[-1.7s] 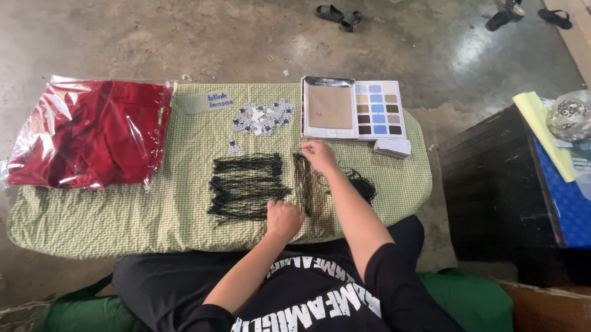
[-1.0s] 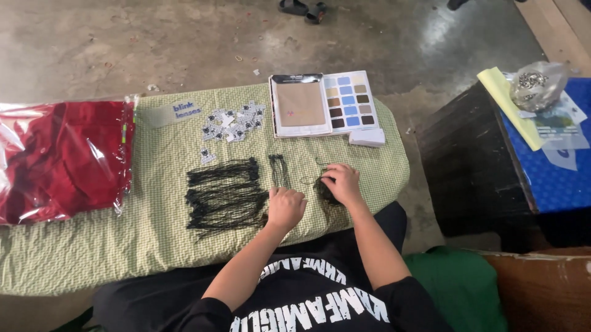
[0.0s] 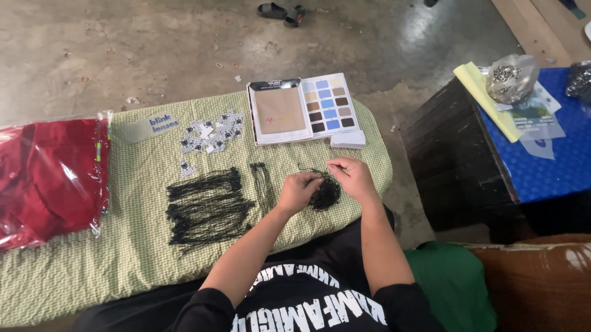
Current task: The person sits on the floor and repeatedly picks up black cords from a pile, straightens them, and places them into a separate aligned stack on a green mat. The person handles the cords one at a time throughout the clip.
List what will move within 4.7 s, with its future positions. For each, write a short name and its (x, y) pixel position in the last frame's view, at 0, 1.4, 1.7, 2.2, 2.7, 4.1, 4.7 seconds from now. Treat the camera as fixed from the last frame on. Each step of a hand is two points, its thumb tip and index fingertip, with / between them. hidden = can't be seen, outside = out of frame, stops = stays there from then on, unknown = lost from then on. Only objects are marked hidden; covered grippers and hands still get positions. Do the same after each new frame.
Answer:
black tag cord: (324, 172) (270, 187) (269, 189) (268, 189) (273, 187) hidden hidden
black tag cord: hidden hidden hidden hidden (322, 168) (307, 183) (271, 194)
left hand: (321, 180)/(322, 180) (276, 220)/(273, 227) (277, 221)/(274, 230) (276, 222)/(270, 226) (285, 224)/(279, 227) (290, 209)/(292, 204) (258, 229)/(262, 228)
right hand: (329, 167)/(325, 163) (263, 158)/(262, 155) (260, 162)/(260, 159) (259, 163)/(257, 159) (326, 161)/(326, 158) (319, 166)/(319, 161) (280, 164)/(279, 162)

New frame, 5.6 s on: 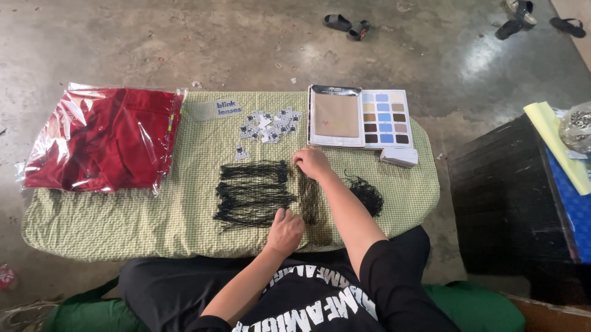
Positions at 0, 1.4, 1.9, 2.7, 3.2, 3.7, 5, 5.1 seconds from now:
black tag cord: hidden (375, 174) (370, 184) (345, 207) (327, 223) (321, 220) (312, 193) (311, 193)
left hand: (299, 222)/(297, 227) (331, 221)/(331, 218) (337, 225)/(338, 217) (310, 206)/(317, 204) (331, 229)/(327, 234) (323, 230)/(323, 226) (302, 229)/(304, 229) (307, 229)/(307, 229)
right hand: (297, 161)/(295, 164) (388, 167)/(389, 169) (377, 182)/(374, 181) (384, 209)/(382, 202) (329, 216)/(318, 218) (323, 216)/(311, 209) (321, 164)/(319, 162) (316, 164)/(312, 162)

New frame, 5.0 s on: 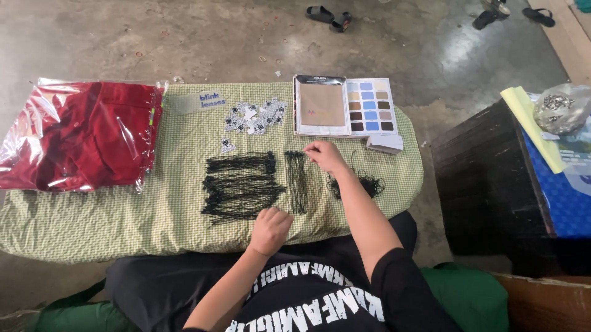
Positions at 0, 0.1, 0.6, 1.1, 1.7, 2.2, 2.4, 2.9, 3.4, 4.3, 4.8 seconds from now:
black tag cord: hidden hidden hidden hidden hidden (350, 185) (345, 187) (341, 190) (315, 175) (315, 181) (317, 188)
left hand: (291, 218)/(293, 219) (296, 218)/(296, 218) (300, 216)/(297, 217) (304, 218)/(299, 220) (321, 216)/(315, 217) (332, 200)/(335, 188) (342, 194)/(339, 180) (337, 192)/(336, 192) (289, 170)/(292, 170) (305, 176)/(309, 181) (310, 192)/(314, 191)
right hand: (307, 152)/(305, 150) (302, 153)/(298, 152) (291, 150)/(288, 151) (309, 145)/(306, 140) (342, 186)/(343, 185) (360, 180)/(355, 180) (352, 185)/(347, 187) (343, 189)/(340, 191) (358, 188)/(355, 187) (316, 181)/(317, 174) (319, 179)/(319, 174)

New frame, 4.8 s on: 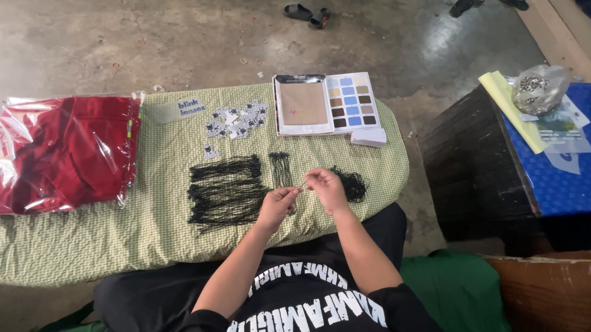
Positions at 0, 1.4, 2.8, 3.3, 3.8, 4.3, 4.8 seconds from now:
black tag cord: (303, 187) (295, 186) (293, 179) (294, 178) (294, 178) hidden hidden
left hand: (297, 191)/(301, 191) (263, 201)/(264, 202) (299, 214)/(296, 217) (302, 213)/(295, 217) (303, 215)/(298, 214) (305, 217)/(302, 212) (314, 199)/(315, 194)
right hand: (305, 178)/(304, 173) (323, 169)/(324, 165) (288, 150)/(286, 148) (288, 152)/(289, 150) (292, 147)/(292, 144) (320, 187)/(325, 179) (364, 164)/(358, 165)

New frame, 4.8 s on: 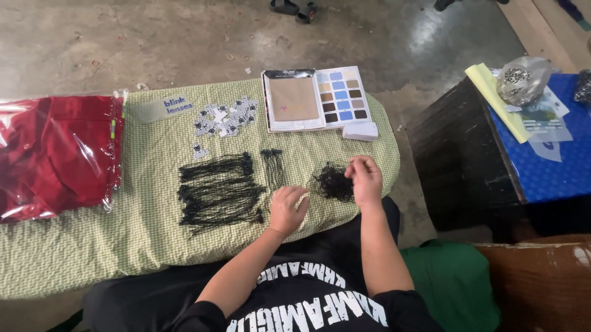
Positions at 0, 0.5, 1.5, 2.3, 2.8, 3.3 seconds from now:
black tag cord: (342, 175) (317, 187) (318, 185) (290, 179) stops
left hand: (308, 197)/(308, 191) (311, 194)/(313, 193) (311, 201)/(313, 198) (287, 218)/(290, 212) (294, 213)/(294, 212) (295, 211)/(292, 213)
right hand: (357, 160)/(351, 161) (325, 184)/(321, 180) (329, 175)/(322, 171) (289, 145)/(287, 141) (282, 147)/(277, 146) (281, 146)/(275, 146)

